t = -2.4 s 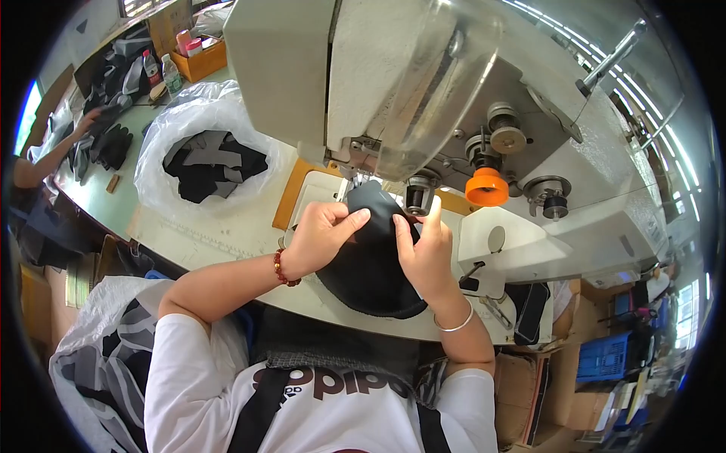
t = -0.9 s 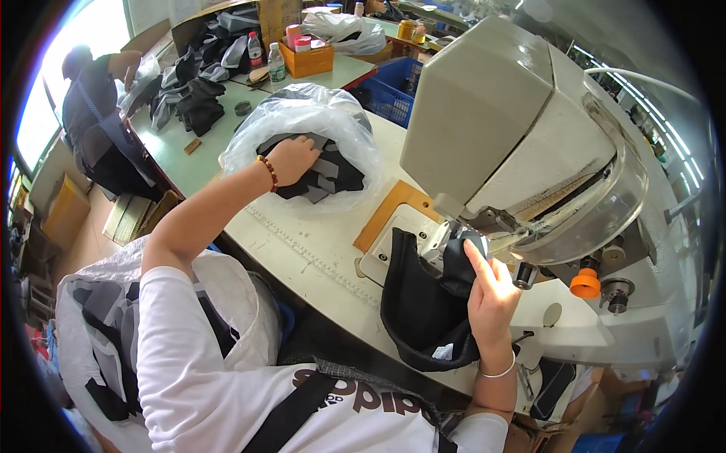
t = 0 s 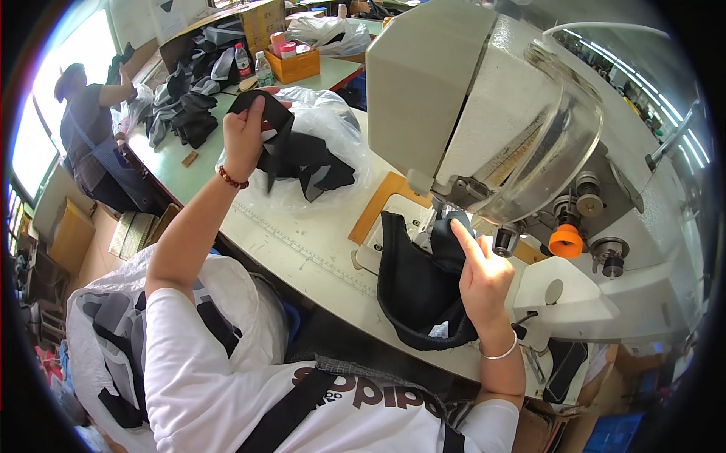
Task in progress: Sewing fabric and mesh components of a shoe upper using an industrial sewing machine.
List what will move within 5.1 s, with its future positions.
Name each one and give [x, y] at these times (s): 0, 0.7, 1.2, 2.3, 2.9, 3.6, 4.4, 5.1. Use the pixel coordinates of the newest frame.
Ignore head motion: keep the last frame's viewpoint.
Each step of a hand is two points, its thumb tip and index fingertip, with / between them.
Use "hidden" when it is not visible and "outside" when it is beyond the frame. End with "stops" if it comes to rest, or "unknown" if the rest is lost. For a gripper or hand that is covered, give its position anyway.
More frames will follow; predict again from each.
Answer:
black and grey shoe upper: [429, 285] [434, 295] [430, 292] [432, 299] [428, 303] [423, 310] stops
black fabric panel with grey straps: [270, 130] [407, 259] [387, 265] [397, 274] [402, 283] stops
left hand: [260, 96]/[276, 90] [427, 240]/[420, 269] [406, 238]/[402, 238] [414, 245]/[437, 253] [423, 242]/[433, 240] [422, 245]/[431, 242] [418, 240]/[431, 243] [413, 242]/[429, 242]
right hand: [471, 246]/[454, 220] [468, 244]/[452, 218] [471, 246]/[446, 220] [471, 246]/[448, 224] [463, 262]/[453, 243] [451, 280]/[451, 259] [442, 277]/[453, 261] [437, 282]/[444, 273]

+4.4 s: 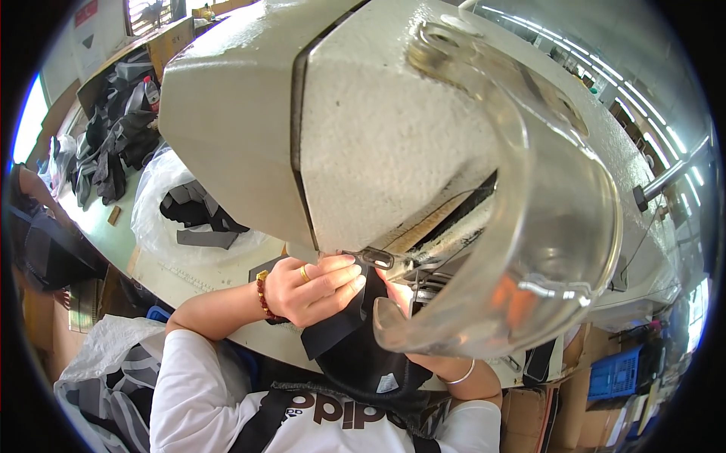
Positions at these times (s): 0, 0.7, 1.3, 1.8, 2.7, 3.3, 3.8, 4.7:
black and grey shoe upper: [365, 349] [363, 347] [364, 348] [367, 347] [361, 349] [359, 345] [357, 340] [364, 327]
black fabric panel with grey straps: [338, 326] [335, 322] [334, 321] [333, 321] [325, 317] [327, 316] [325, 310] [328, 304]
left hand: [342, 277]/[356, 279] [337, 279]/[354, 277] [340, 277]/[358, 273] [342, 283]/[355, 276] [341, 284]/[357, 274] [330, 277]/[355, 267] [329, 272]/[357, 264] [335, 270]/[362, 267]
right hand: [380, 306]/[387, 287] [376, 311]/[382, 298] [388, 304]/[393, 283] [396, 293]/[388, 267] [396, 291]/[386, 267] [398, 285]/[385, 262] [394, 281]/[382, 259] [681, 278]/[679, 276]

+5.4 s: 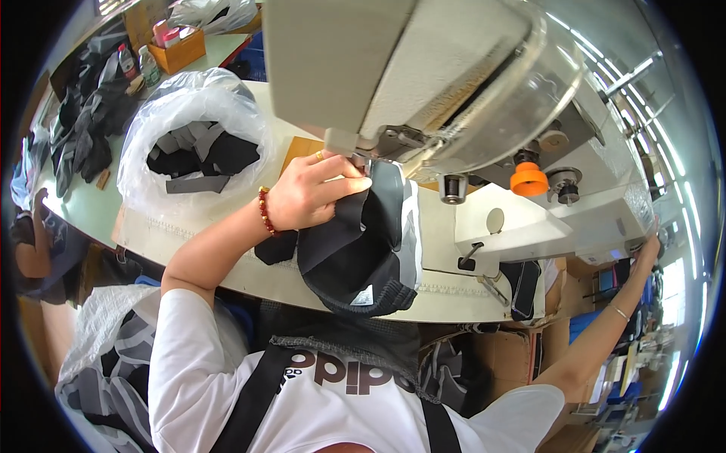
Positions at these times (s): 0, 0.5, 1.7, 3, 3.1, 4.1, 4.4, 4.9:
black and grey shoe upper: [366, 251] [358, 254] [352, 244] [363, 257] stops
black fabric panel with grey straps: [329, 232] [319, 234] [349, 242] stops
left hand: [330, 197]/[364, 184] [342, 193]/[368, 186] [373, 124]/[401, 118] [333, 179]/[318, 174] [335, 177]/[319, 168] [340, 159]/[335, 153] [344, 160]/[342, 155] [337, 159]/[335, 157]
right hand: [654, 217]/[643, 225] [661, 261]/[661, 254] [350, 166]/[364, 169] [366, 173]/[375, 173] [366, 173]/[374, 173] [372, 163]/[375, 167] [367, 165]/[379, 166] [362, 163]/[364, 160]

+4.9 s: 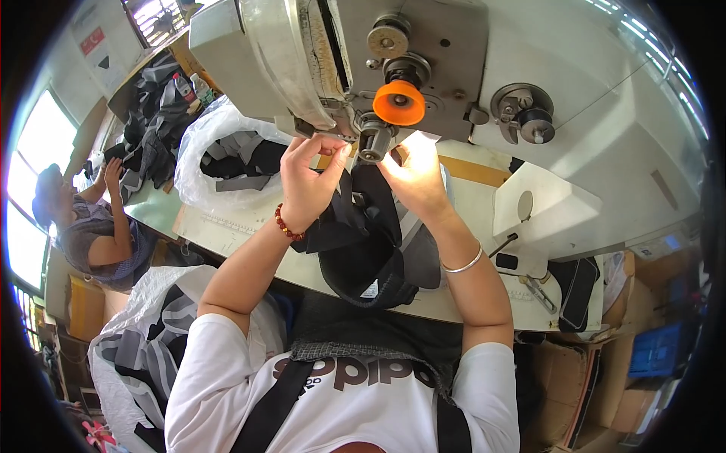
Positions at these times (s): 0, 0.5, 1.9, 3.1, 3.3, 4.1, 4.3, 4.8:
metal thread snips: [540, 294] [540, 294] [540, 294] [540, 294] [540, 294] [540, 294] [540, 294] [508, 279]
left hand: [344, 150]/[342, 148] [349, 152]/[345, 150] [349, 146]/[347, 146] [325, 141]/[324, 135] [325, 141]/[327, 135] [322, 151]/[330, 149] [324, 155]/[330, 158] [331, 147]/[336, 148]
right hand: [371, 152]/[376, 149] [367, 158]/[378, 163] [367, 160]/[382, 165] [364, 154]/[372, 153] [364, 152]/[378, 154] [439, 262]/[448, 256] [495, 289]/[502, 280] [516, 284]/[516, 268]

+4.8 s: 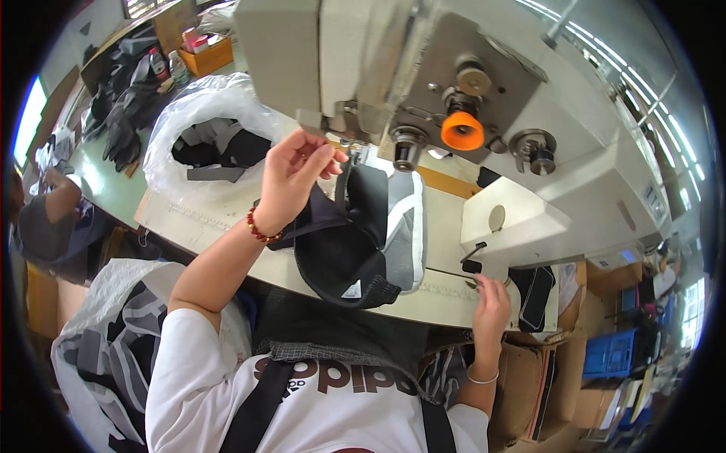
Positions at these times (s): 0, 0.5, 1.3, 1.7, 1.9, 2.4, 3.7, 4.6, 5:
black and grey shoe upper: [365, 238] [365, 238] [357, 244] [357, 245] [359, 245] [357, 244] [371, 248] [372, 256] [373, 259]
black fabric panel with grey straps: [320, 215] [320, 215] [320, 215] [313, 213] [306, 232] [303, 242] [317, 236] [305, 233] [300, 234]
metal thread snips: [473, 283] [365, 185] [337, 208] [337, 213] [350, 213] [384, 195] [447, 205] [376, 169] [367, 163]
left hand: [325, 146]/[329, 148] [336, 147]/[340, 149] [339, 141]/[342, 148] [336, 156]/[329, 164] [343, 172]/[336, 181] [339, 174]/[351, 163] [361, 186]/[366, 174] [355, 167]/[362, 164] [359, 163]/[356, 154]
right hand: [480, 287]/[481, 273] [378, 191]/[395, 182] [358, 184]/[349, 167] [360, 192]/[350, 175] [371, 189]/[355, 162] [379, 186]/[371, 173] [436, 228]/[458, 213] [390, 186]/[400, 171] [392, 171]/[394, 163]

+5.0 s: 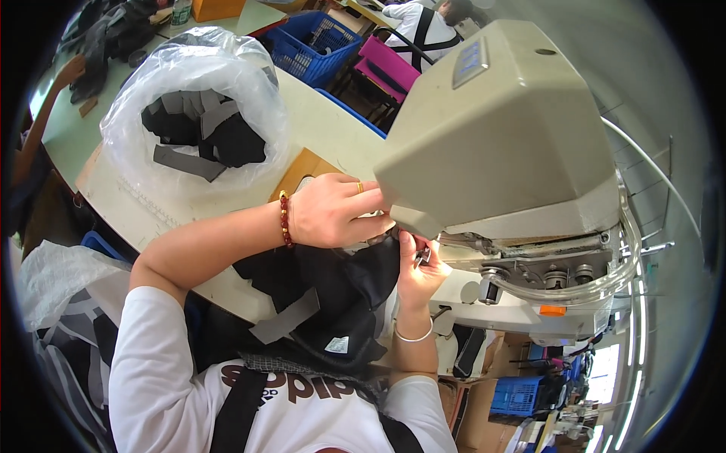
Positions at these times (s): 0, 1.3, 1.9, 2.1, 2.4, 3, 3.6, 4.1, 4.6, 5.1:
left hand: [378, 221]/[383, 214] [391, 231]/[385, 220] [393, 230]/[384, 220] [394, 229]/[383, 219] [393, 231]/[384, 219] [392, 229]/[384, 219] [396, 231]/[386, 220] [396, 230]/[385, 220] [392, 229]/[384, 220] [390, 227]/[391, 220]
right hand: [401, 232]/[405, 225] [417, 234]/[419, 226] [416, 234]/[419, 227] [416, 234]/[419, 227] [418, 234]/[418, 228] [419, 234]/[419, 227] [417, 234]/[419, 228] [418, 234]/[420, 228] [416, 234]/[419, 227] [404, 236]/[413, 229]

